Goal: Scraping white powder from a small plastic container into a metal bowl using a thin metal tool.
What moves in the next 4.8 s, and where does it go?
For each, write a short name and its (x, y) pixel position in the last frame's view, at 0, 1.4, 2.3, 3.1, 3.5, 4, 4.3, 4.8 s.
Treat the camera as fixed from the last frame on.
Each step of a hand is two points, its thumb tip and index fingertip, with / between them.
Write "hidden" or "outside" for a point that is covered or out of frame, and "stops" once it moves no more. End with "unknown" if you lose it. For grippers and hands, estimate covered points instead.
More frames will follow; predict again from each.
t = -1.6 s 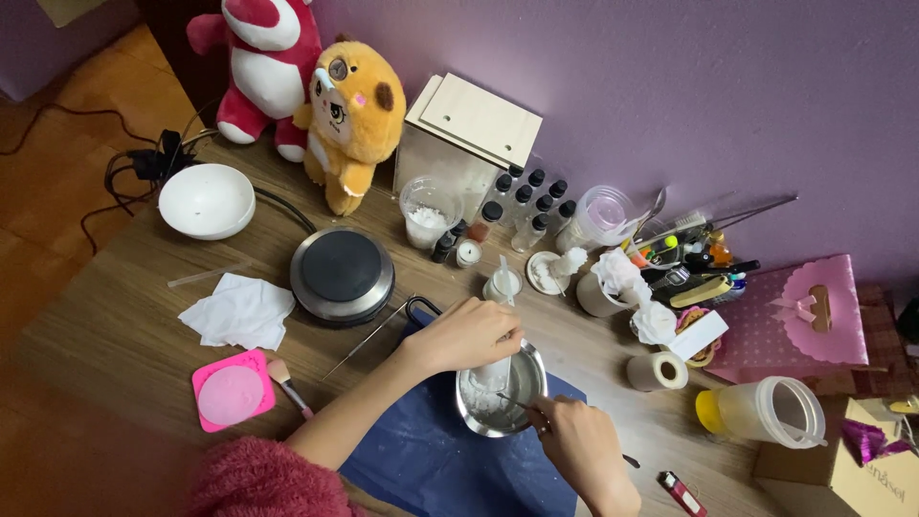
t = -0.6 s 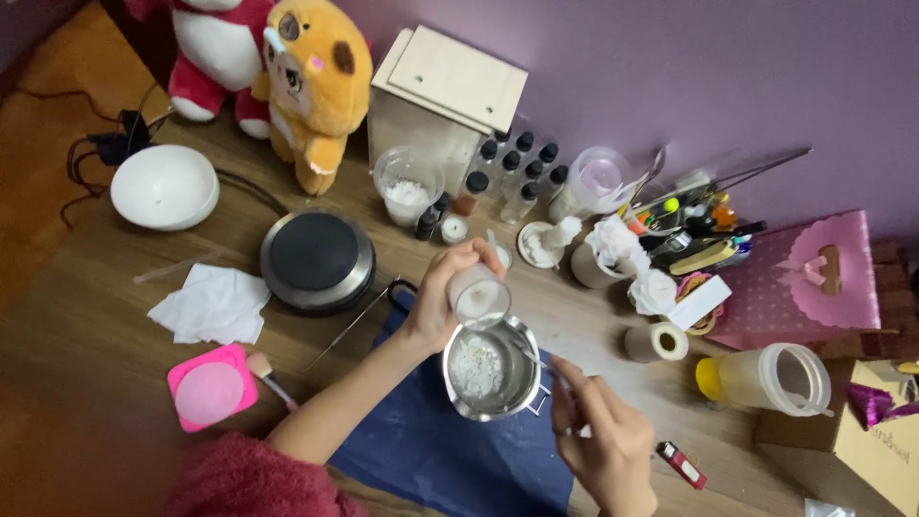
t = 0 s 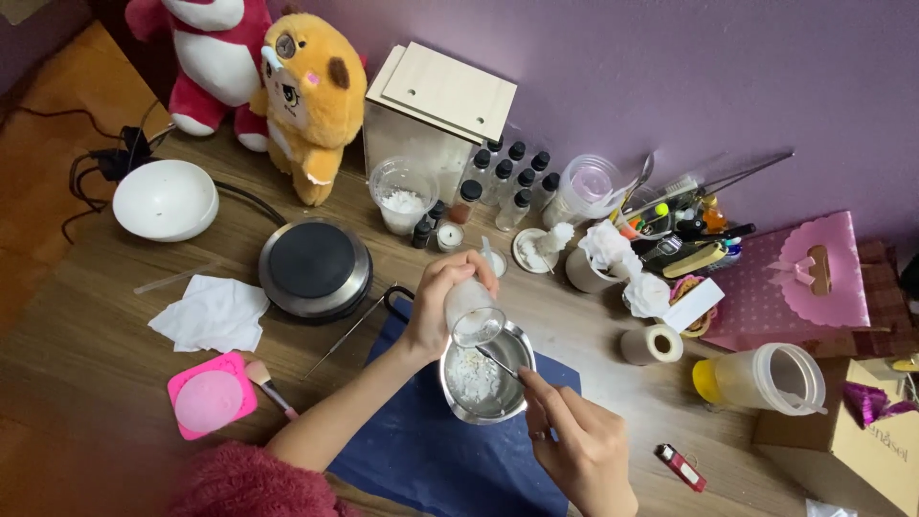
small clear container with white residue: (472, 312) (475, 344) (499, 358) (465, 292) (455, 289) (457, 298) (448, 301) (438, 296)
thin metal scraping tool: (517, 376) (611, 369) (576, 427) (505, 367) (492, 361) (485, 358) (481, 363) (470, 367)
left hand: (470, 268)/(486, 292) (486, 293)/(503, 327) (543, 369)/(518, 364) (449, 252)/(475, 268) (454, 257)/(469, 250) (454, 252)/(460, 268) (442, 261)/(436, 258) (429, 260)/(424, 256)
right hand: (538, 392)/(521, 373) (609, 376)/(603, 355) (557, 418)/(543, 410) (529, 383)/(518, 356) (521, 402)/(503, 364) (525, 398)/(498, 363) (523, 399)/(494, 366) (511, 405)/(487, 371)

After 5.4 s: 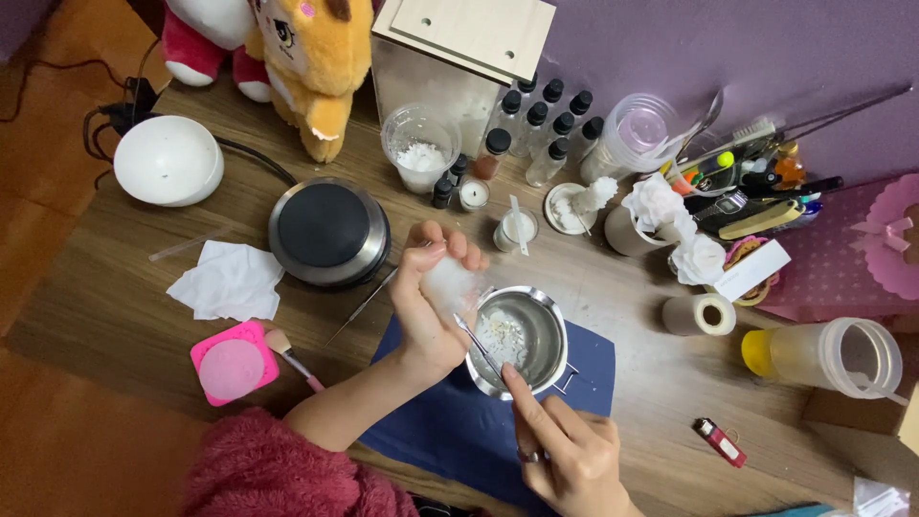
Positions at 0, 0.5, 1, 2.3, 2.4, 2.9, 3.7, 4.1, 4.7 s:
small clear container with white residue: (451, 290) (451, 294) (457, 308) (461, 307) (462, 308) (462, 303) (500, 317) stops
thin metal scraping tool: (495, 368) (498, 372) (503, 379) (500, 381) (501, 377) (504, 369) (509, 354) (510, 350) (514, 345)
left hand: (438, 250)/(435, 243) (438, 260)/(429, 260) (452, 275)/(441, 272) (451, 270)/(442, 263) (453, 270)/(443, 266) (455, 269)/(449, 260) (500, 283)/(494, 277) stops
right hand: (543, 418)/(510, 373) (550, 439)/(512, 378) (552, 440)/(515, 381) (548, 417)/(516, 381) (550, 416)/(516, 380) (534, 397)/(510, 361) (507, 365)/(497, 345) (509, 354)/(498, 336) (516, 352)/(504, 333)

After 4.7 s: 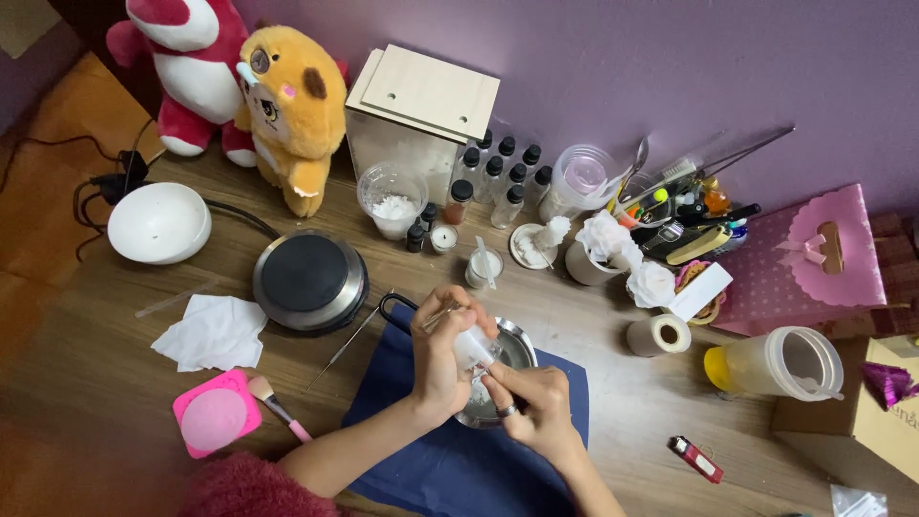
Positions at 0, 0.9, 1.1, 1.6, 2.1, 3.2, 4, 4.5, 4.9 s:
small clear container with white residue: (468, 342) (461, 336) (461, 336) (471, 343) (459, 325) (489, 355) (445, 321) (442, 313) (446, 331)
thin metal scraping tool: (487, 373) (482, 372) (482, 372) (491, 376) (498, 368) (506, 378) (503, 380) (519, 388) (471, 394)
left hand: (474, 314)/(466, 314) (464, 313)/(454, 313) (465, 314)/(454, 315) (484, 318)/(481, 314) (459, 292)/(455, 284) (486, 322)/(483, 315) (442, 285)/(443, 282) (420, 273)/(445, 273) (435, 295)/(443, 292)
right hand: (489, 380)/(477, 363) (479, 380)/(474, 359) (480, 381)/(475, 360) (495, 387)/(477, 378) (500, 378)/(500, 353) (493, 378)/(505, 368) (502, 389)/(500, 370) (525, 403)/(516, 365) (498, 423)/(474, 387)

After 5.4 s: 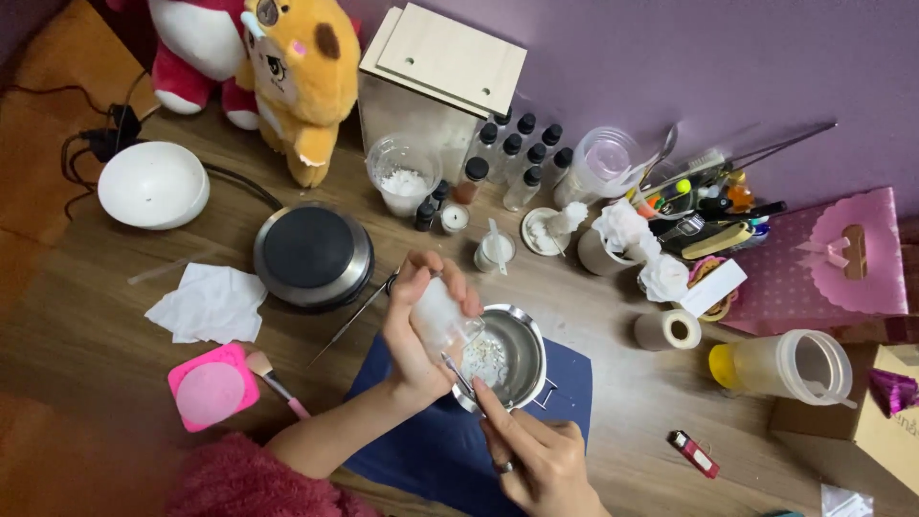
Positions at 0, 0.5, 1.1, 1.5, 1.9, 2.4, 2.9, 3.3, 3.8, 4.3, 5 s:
small clear container with white residue: (439, 317) (449, 327) (449, 330) (439, 336) (452, 359) (453, 354) (455, 348) (457, 348) (460, 352) stops
left hand: (426, 277)/(435, 273) (431, 287)/(442, 285) (433, 289)/(443, 285) (429, 306)/(430, 296) (448, 323)/(457, 315) (450, 332)/(453, 316) (447, 328)/(448, 310) (450, 332)/(447, 310) (458, 332)/(446, 316) (460, 334)/(450, 315) (467, 337)/(456, 315)
right hand: (497, 421)/(478, 387) (492, 415)/(482, 384) (503, 425)/(477, 392) (496, 432)/(478, 393) (497, 436)/(480, 400) (484, 425)/(470, 396) (481, 420)/(477, 385) (483, 420)/(476, 384) (488, 403)/(484, 378) (488, 410)/(471, 382) (495, 408)/(473, 377)

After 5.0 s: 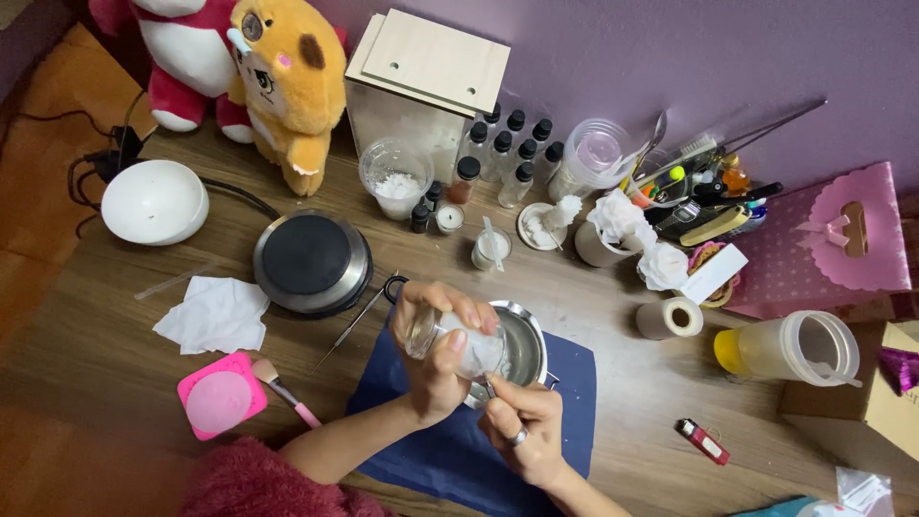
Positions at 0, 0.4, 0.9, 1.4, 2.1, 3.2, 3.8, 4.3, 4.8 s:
small clear container with white residue: (459, 345) (458, 358) (461, 280) (491, 332) (490, 376) (482, 386) (459, 309) (493, 339) (487, 369)
thin metal scraping tool: (490, 389) (498, 398) (521, 373) (561, 365) (554, 388) (537, 419) (592, 369) (555, 381) (551, 390)
left hand: (460, 333)/(449, 313) (465, 344)/(453, 329) (440, 258)/(458, 243) (480, 288)/(477, 295) (472, 345)/(502, 352) (477, 337)/(502, 370) (428, 263)/(464, 283) (469, 306)/(503, 303) (476, 338)/(504, 346)
right hand: (495, 404)/(472, 374) (497, 406)/(488, 382) (524, 394)/(512, 355) (575, 371)/(568, 348) (567, 391)/(554, 374) (536, 417)/(530, 399) (618, 377)/(588, 361) (575, 392)/(562, 363) (572, 392)/(557, 373)

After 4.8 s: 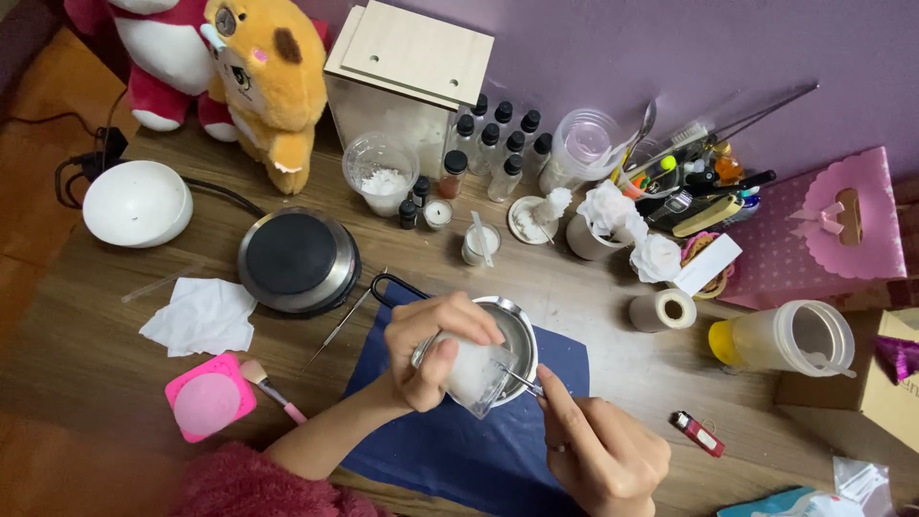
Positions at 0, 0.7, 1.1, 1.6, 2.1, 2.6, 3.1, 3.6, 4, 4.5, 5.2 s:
small clear container with white residue: (468, 371) (470, 359) (458, 369) (467, 373) (470, 380) (471, 369) (472, 328) (451, 309) (459, 318) (461, 323) (463, 327)
thin metal scraping tool: (537, 389) (540, 369) (538, 390) (536, 381) (536, 388) (533, 378) (524, 352) (555, 369) (559, 375) (552, 370) (551, 373)
left hand: (456, 339)/(486, 346) (459, 337)/(488, 337) (444, 350)/(473, 345) (458, 355)/(481, 347) (462, 357)/(485, 358) (465, 335)/(488, 352) (450, 297)/(483, 307) (423, 268)/(452, 283) (436, 279)/(461, 292) (436, 282)/(468, 297) (442, 284)/(474, 302)
right hand: (558, 390)/(543, 371) (554, 372)/(541, 356) (561, 390)/(540, 376) (563, 381)/(538, 371) (552, 385)/(538, 376) (548, 377)/(536, 369) (539, 358)/(527, 338) (580, 371)/(557, 356) (614, 392)/(551, 355) (597, 403)/(536, 352) (583, 405)/(541, 350)

